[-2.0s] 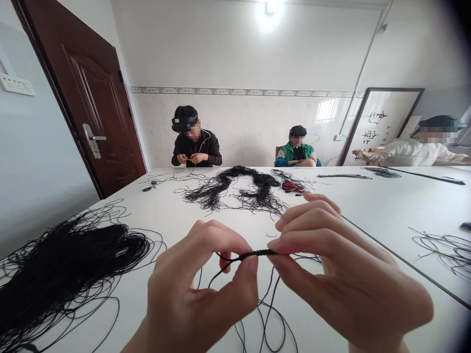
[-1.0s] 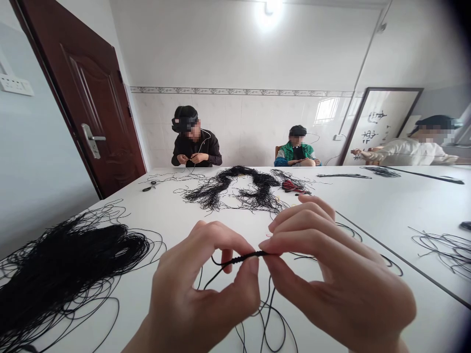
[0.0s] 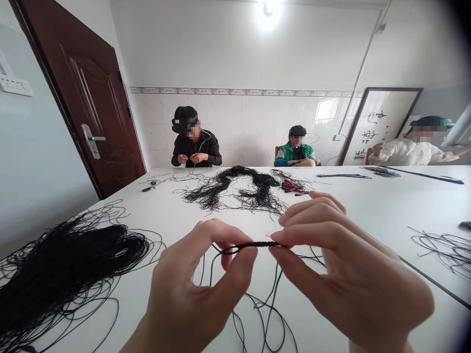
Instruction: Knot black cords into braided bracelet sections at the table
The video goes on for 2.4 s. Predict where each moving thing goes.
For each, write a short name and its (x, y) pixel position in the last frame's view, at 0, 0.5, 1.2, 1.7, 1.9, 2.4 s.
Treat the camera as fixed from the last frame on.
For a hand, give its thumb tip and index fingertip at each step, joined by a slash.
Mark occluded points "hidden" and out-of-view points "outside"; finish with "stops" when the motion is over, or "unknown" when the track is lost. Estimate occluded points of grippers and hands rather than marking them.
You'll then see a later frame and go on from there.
left hand: (238, 244)/(249, 251) (241, 247)/(250, 255) (242, 248)/(259, 251) (244, 237)/(248, 241) (246, 237)/(250, 245) (248, 240)/(250, 244)
right hand: (275, 239)/(277, 252) (278, 239)/(278, 249) (283, 239)/(285, 253) (277, 232)/(276, 245) (278, 231)/(273, 244) (281, 230)/(280, 247)

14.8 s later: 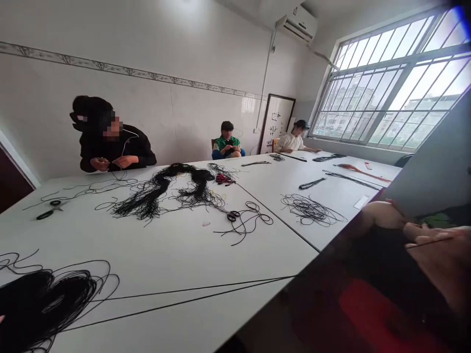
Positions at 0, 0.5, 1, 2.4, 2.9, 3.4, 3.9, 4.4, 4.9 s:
black cord with a coiled knot: hidden hidden (277, 244) (164, 275) (141, 277) (151, 260) (149, 261) (152, 262) (122, 283)

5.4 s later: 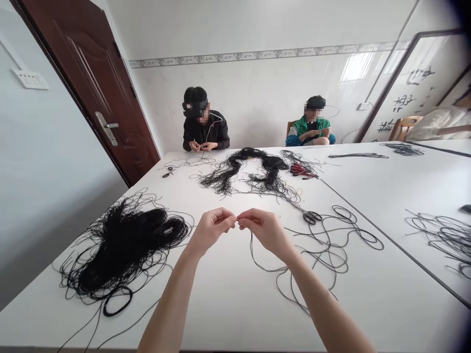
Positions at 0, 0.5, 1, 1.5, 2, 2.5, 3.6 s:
black cord with a coiled knot: (238, 221) (246, 196) (242, 198) (239, 200) (237, 201) (233, 204) (248, 202)
left hand: (237, 218)/(233, 225) (245, 196)/(245, 197) (239, 196)/(239, 199) (225, 188)/(226, 191) (229, 190)/(232, 192) (223, 188)/(227, 194) (248, 204)/(251, 210)
right hand: (240, 220)/(237, 222) (246, 194)/(244, 202) (242, 200)/(242, 205) (241, 202)/(240, 210) (238, 201)/(239, 211) (235, 206)/(235, 214) (249, 197)/(247, 206)

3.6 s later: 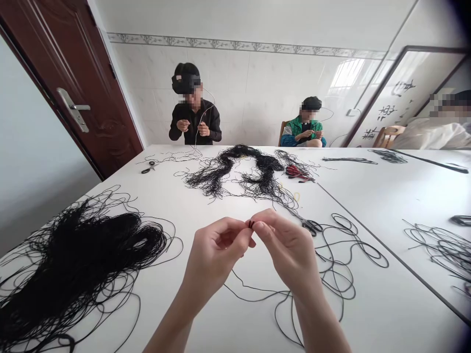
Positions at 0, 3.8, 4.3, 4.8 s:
black cord with a coiled knot: (251, 226) (259, 272) (254, 257) hidden
left hand: (250, 229)/(254, 238) outside outside (214, 239)/(212, 244)

